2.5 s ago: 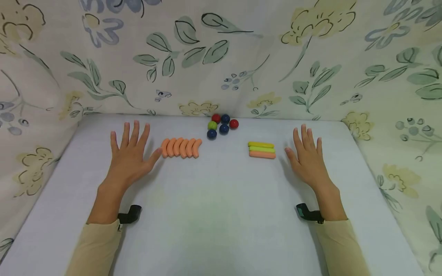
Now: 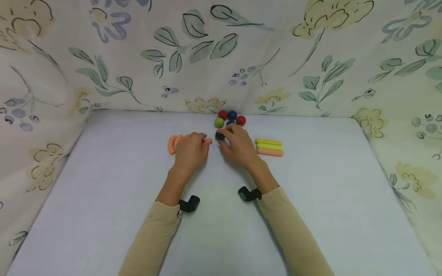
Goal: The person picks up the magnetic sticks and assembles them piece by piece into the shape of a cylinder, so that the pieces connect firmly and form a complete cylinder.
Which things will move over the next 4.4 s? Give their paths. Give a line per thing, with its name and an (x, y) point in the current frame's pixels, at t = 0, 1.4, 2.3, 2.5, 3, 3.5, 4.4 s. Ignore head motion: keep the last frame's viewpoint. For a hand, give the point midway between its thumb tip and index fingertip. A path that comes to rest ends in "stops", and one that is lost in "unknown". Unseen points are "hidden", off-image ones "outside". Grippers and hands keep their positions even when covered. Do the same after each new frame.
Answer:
curved orange magnetic stick: (207, 143) (214, 145) (215, 150) stops
dark blue magnetic ball: (220, 136) (232, 138) (224, 143) stops
left hand: (208, 139) (218, 142) (219, 147) stops
right hand: (218, 136) (231, 139) (224, 143) (224, 143) (228, 139) (229, 125) (230, 130)

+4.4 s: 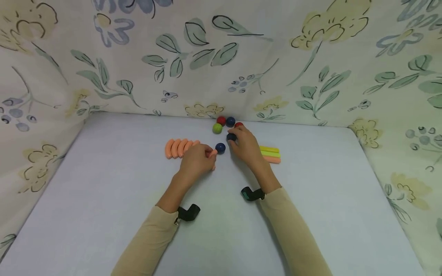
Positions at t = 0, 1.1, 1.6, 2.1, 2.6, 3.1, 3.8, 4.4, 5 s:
curved orange magnetic stick: (213, 157) (214, 158) (216, 161) (217, 161) (218, 163) (219, 165) (223, 170) (224, 173) (224, 174)
dark blue magnetic ball: (220, 148) (220, 148) (222, 148) (222, 148) (220, 149) (220, 151) (217, 155) (215, 160) (215, 161)
dark blue magnetic ball: (231, 137) (228, 172) (223, 174) (223, 174) (229, 173) (232, 173) (238, 172) stops
left hand: (215, 153) (215, 154) (217, 155) (216, 155) (214, 153) (195, 138) (168, 140) (167, 146) (163, 142)
right hand: (228, 136) (225, 173) (221, 175) (221, 176) (225, 175) (229, 176) (233, 175) (237, 175) (237, 176)

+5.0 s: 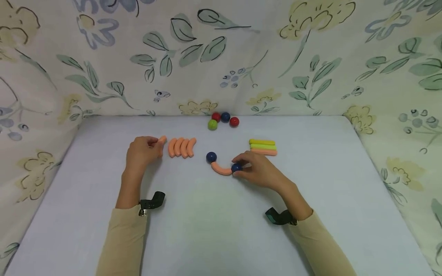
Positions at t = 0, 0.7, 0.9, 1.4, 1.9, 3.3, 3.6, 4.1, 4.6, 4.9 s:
curved orange magnetic stick: (221, 170) (222, 173) (223, 174) (224, 178) (229, 177) stops
curved orange magnetic stick: (160, 144) (192, 140) (205, 140) (212, 155) stops
dark blue magnetic ball: (211, 157) (210, 162) (210, 164) (210, 171) (213, 173) stops
left hand: (159, 142) (193, 134) (205, 137) (215, 150) (215, 153) stops
right hand: (234, 171) (236, 170) (236, 171) (236, 171) (238, 169) (238, 167) (237, 156) (232, 142) (226, 124) (221, 118)

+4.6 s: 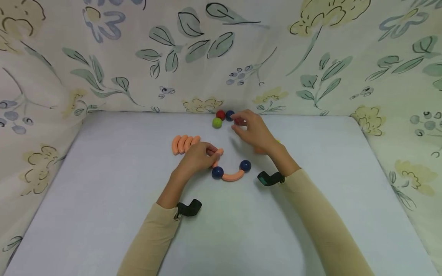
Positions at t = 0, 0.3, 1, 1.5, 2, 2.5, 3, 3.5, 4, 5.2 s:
dark blue magnetic ball: (229, 116) (230, 116) (229, 115) (230, 113) (232, 124) (233, 144) (231, 147) (229, 148) stops
right hand: (231, 123) (226, 116) (226, 115) (228, 113) (229, 124) (231, 144) (230, 147) (227, 148) (236, 153) (241, 165)

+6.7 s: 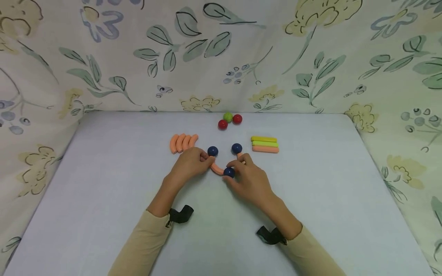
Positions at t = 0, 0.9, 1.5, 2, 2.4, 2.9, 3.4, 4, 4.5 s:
curved orange magnetic stick: (216, 168) (221, 170) (229, 173) (233, 175) stops
curved orange magnetic stick: (173, 143) (173, 143) (173, 143) (173, 143) (172, 143) (170, 143) (170, 141) (185, 141) (210, 152)
dark blue magnetic ball: (229, 172) (237, 169) (243, 166) (246, 163) stops
dark blue magnetic ball: (237, 149) (233, 144) (227, 145) (224, 147) stops
dark blue magnetic ball: (213, 152) (212, 157) (215, 165) (218, 170) stops
left hand: (211, 162) (198, 155) (175, 139) (171, 140) (171, 141) (166, 142) (168, 141) (185, 136) (212, 147)
right hand: (225, 175) (233, 170) (239, 167) (242, 165) stops

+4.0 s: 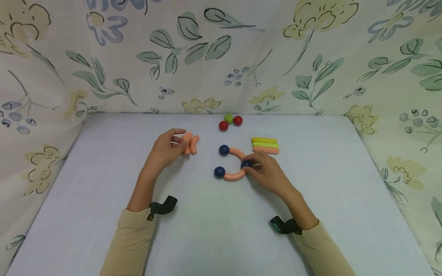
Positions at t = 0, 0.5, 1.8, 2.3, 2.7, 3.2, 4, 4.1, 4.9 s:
curved orange magnetic stick: (186, 141) (211, 152) (215, 160) (217, 157) (217, 156) stops
left hand: (186, 137) (213, 148) (216, 156) (217, 153) (218, 153) (224, 158) (222, 166) stops
right hand: (243, 166) (244, 166) (244, 166) (245, 166) (245, 168) (244, 170) (257, 155) (260, 154) (265, 156)

